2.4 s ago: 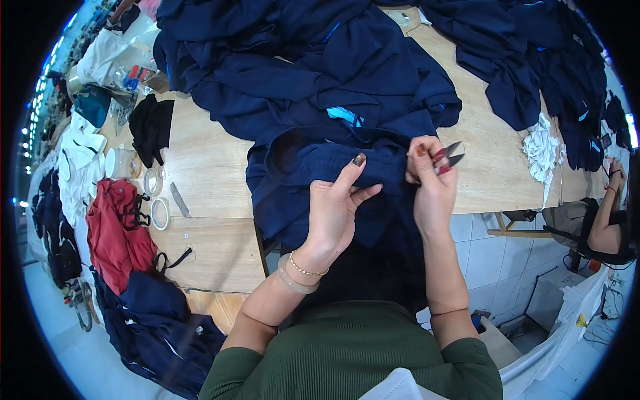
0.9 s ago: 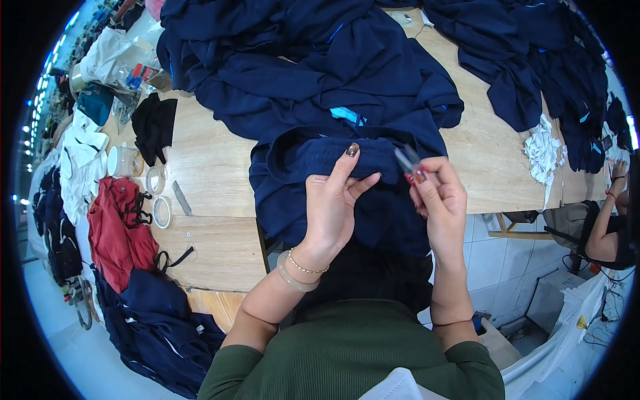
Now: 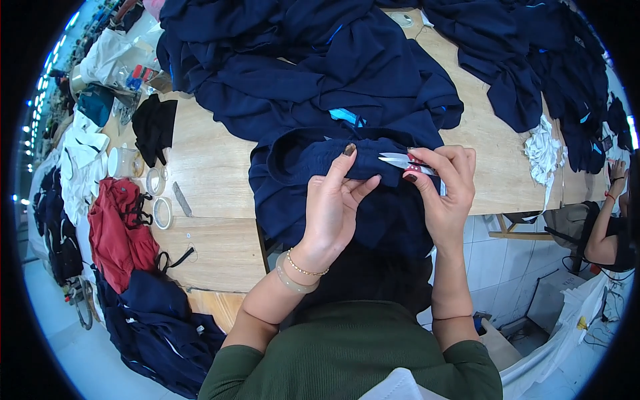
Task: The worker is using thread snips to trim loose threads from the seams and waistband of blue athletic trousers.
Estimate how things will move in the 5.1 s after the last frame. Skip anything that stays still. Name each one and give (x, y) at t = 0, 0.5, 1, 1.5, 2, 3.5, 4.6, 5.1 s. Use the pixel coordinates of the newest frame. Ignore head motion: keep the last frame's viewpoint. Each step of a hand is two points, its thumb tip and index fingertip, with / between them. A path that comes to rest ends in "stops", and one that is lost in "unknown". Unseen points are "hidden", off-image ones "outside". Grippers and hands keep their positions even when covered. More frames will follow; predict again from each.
red-handled thread snips: (409, 163) (409, 164) (424, 159) (440, 136) (457, 146) (414, 170) (476, 135) (408, 166)
left hand: (345, 149)/(367, 157) (345, 150)/(368, 158) (342, 151)/(364, 161) (320, 147)/(366, 145) (316, 161)/(349, 151) (252, 159)/(261, 154) (245, 145)/(251, 145) (360, 167)/(360, 134)
right hand: (406, 172)/(414, 153) (403, 173)/(413, 154) (415, 165)/(424, 149) (427, 142)/(437, 128) (460, 152)/(452, 132) (416, 172)/(420, 157) (457, 137)/(453, 131) (395, 161)/(390, 147)

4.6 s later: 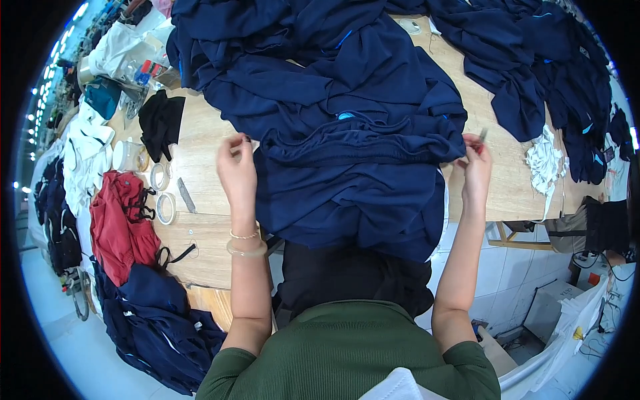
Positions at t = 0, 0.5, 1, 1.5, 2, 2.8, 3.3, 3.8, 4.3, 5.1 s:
red-handled thread snips: (479, 144) (411, 172) (420, 190) (399, 175) (399, 179) (388, 177) (384, 176) (386, 174) (340, 119) (353, 123)
navy athletic trousers: (352, 187) (351, 189) (350, 192) (349, 193) (349, 194) (349, 194) (349, 193) (348, 191) (346, 186) (337, 184)
left hand: (252, 145)/(258, 145) (364, 171)/(366, 139) (360, 171)/(359, 167) (349, 158)/(352, 158) (355, 159)/(356, 157) (357, 158)/(356, 156) (357, 158)/(356, 158) (348, 153)/(352, 151) (319, 150)/(312, 139) (323, 147)/(323, 134)
right hand: (461, 145)/(457, 139) (399, 167)/(395, 152) (403, 181)/(402, 173) (393, 181)/(403, 168) (397, 184)/(403, 172) (385, 181)/(391, 174) (380, 176)/(387, 171) (385, 178)/(392, 171) (334, 116)/(333, 109) (343, 135)/(341, 139)

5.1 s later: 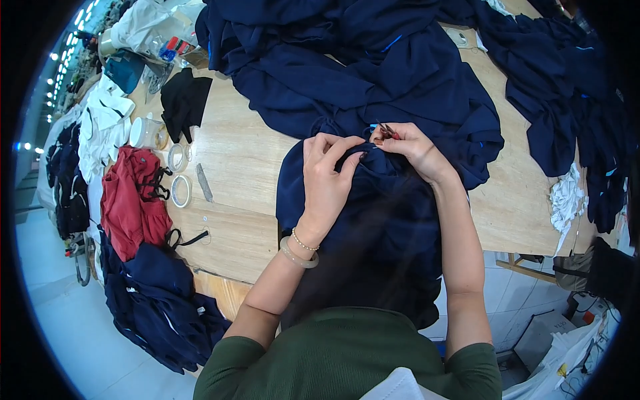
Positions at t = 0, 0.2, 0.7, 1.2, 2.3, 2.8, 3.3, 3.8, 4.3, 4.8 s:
red-handled thread snips: (389, 133) (387, 130) (378, 126) (378, 137) (371, 135) (408, 122) (411, 127) (409, 128) (380, 137) (376, 139)
left hand: (354, 154)/(356, 140) (354, 149)/(356, 141) (340, 143)/(341, 141) (345, 135)/(345, 134) (342, 129)/(344, 134) (290, 124)/(294, 123) (364, 157)/(362, 147) (348, 139)/(350, 135) (347, 131)/(350, 128) (349, 132)/(352, 129)
right hand: (377, 144)/(374, 148) (376, 142)/(372, 144) (372, 130)/(379, 136) (375, 145)/(387, 135) (367, 142)/(378, 134) (403, 126)/(415, 119) (404, 133)/(417, 126) (402, 135)/(413, 128) (380, 144)/(387, 135) (378, 146)/(384, 139)

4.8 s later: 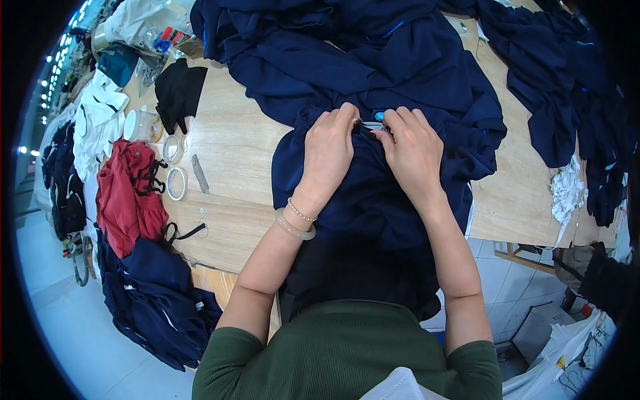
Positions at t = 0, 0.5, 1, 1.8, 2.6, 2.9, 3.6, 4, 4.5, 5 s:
red-handled thread snips: (378, 126) (376, 125) (377, 124) (524, 134) (470, 122) (467, 132) (361, 122) (333, 122) (332, 122) (443, 111)
navy athletic trousers: (367, 183) (368, 183) (368, 182) (370, 184) (370, 184) (370, 184) (365, 181) (360, 183) (359, 182) (351, 180)
left hand: (350, 119)/(353, 115) (350, 118)/(352, 115) (347, 117)/(348, 116) (355, 169)/(360, 155) (334, 231)/(340, 231) (323, 182)/(312, 189) (308, 111)/(303, 112) (311, 112)/(305, 113) (311, 111)/(306, 113) (239, 129)/(238, 126)
right hand: (380, 132)/(386, 125) (375, 130)/(385, 127) (377, 127)/(389, 128) (501, 127)/(496, 119) (466, 123)/(456, 120) (439, 128)/(447, 136) (358, 126)/(372, 124) (335, 128)/(345, 124) (335, 126)/(338, 124) (415, 105)/(422, 100)

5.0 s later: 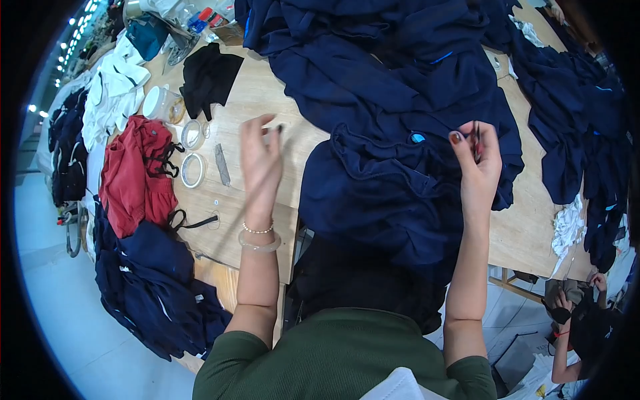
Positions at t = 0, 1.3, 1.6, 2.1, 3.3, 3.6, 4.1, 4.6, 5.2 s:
red-handled thread snips: (476, 143) (378, 142) (377, 143) (372, 141) (347, 133) (374, 131) (391, 130) (367, 132) (373, 135)
left hand: (274, 126)/(271, 122) (349, 151)/(349, 137) (347, 155)/(350, 146) (330, 143)/(331, 143) (318, 131)/(321, 130) (288, 120)/(292, 117) (324, 147)/(320, 136) (339, 157)/(339, 137) (337, 145)/(339, 145)
right hand: (452, 134)/(457, 129) (368, 153)/(365, 144) (366, 153)/(363, 143) (368, 150)/(367, 139) (350, 141)/(359, 135) (375, 139)/(384, 132) (374, 132)/(378, 122) (349, 139)/(347, 143) (354, 142)/(352, 146)

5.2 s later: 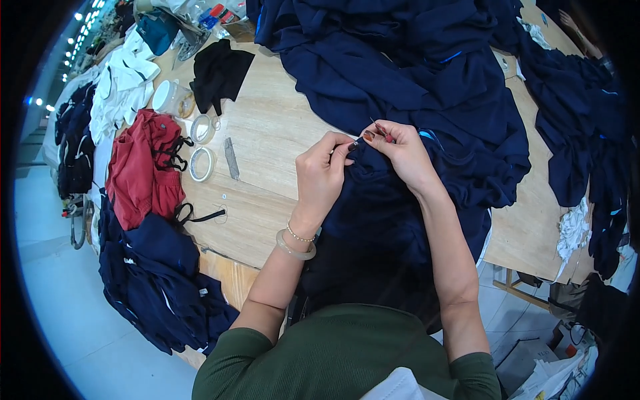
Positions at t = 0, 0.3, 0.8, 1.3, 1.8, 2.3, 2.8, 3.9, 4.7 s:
red-handled thread snips: (383, 132) (383, 132) (359, 149) (367, 146) (377, 143) (372, 121) (391, 114) hidden (397, 104)
left hand: (347, 141)/(349, 141) (332, 134)/(336, 130) (353, 151)/(340, 122) (356, 150)/(343, 122) (354, 149)/(344, 125) (356, 147)/(360, 133) (344, 127)/(348, 127) (341, 124)/(347, 126) (342, 135)/(340, 126)
right hand: (364, 139)/(362, 143) (364, 139)/(362, 142) (361, 145)/(357, 137) (377, 142)/(368, 135) (379, 142)/(373, 133) (369, 127)/(369, 124) (388, 121)/(396, 114) unknown

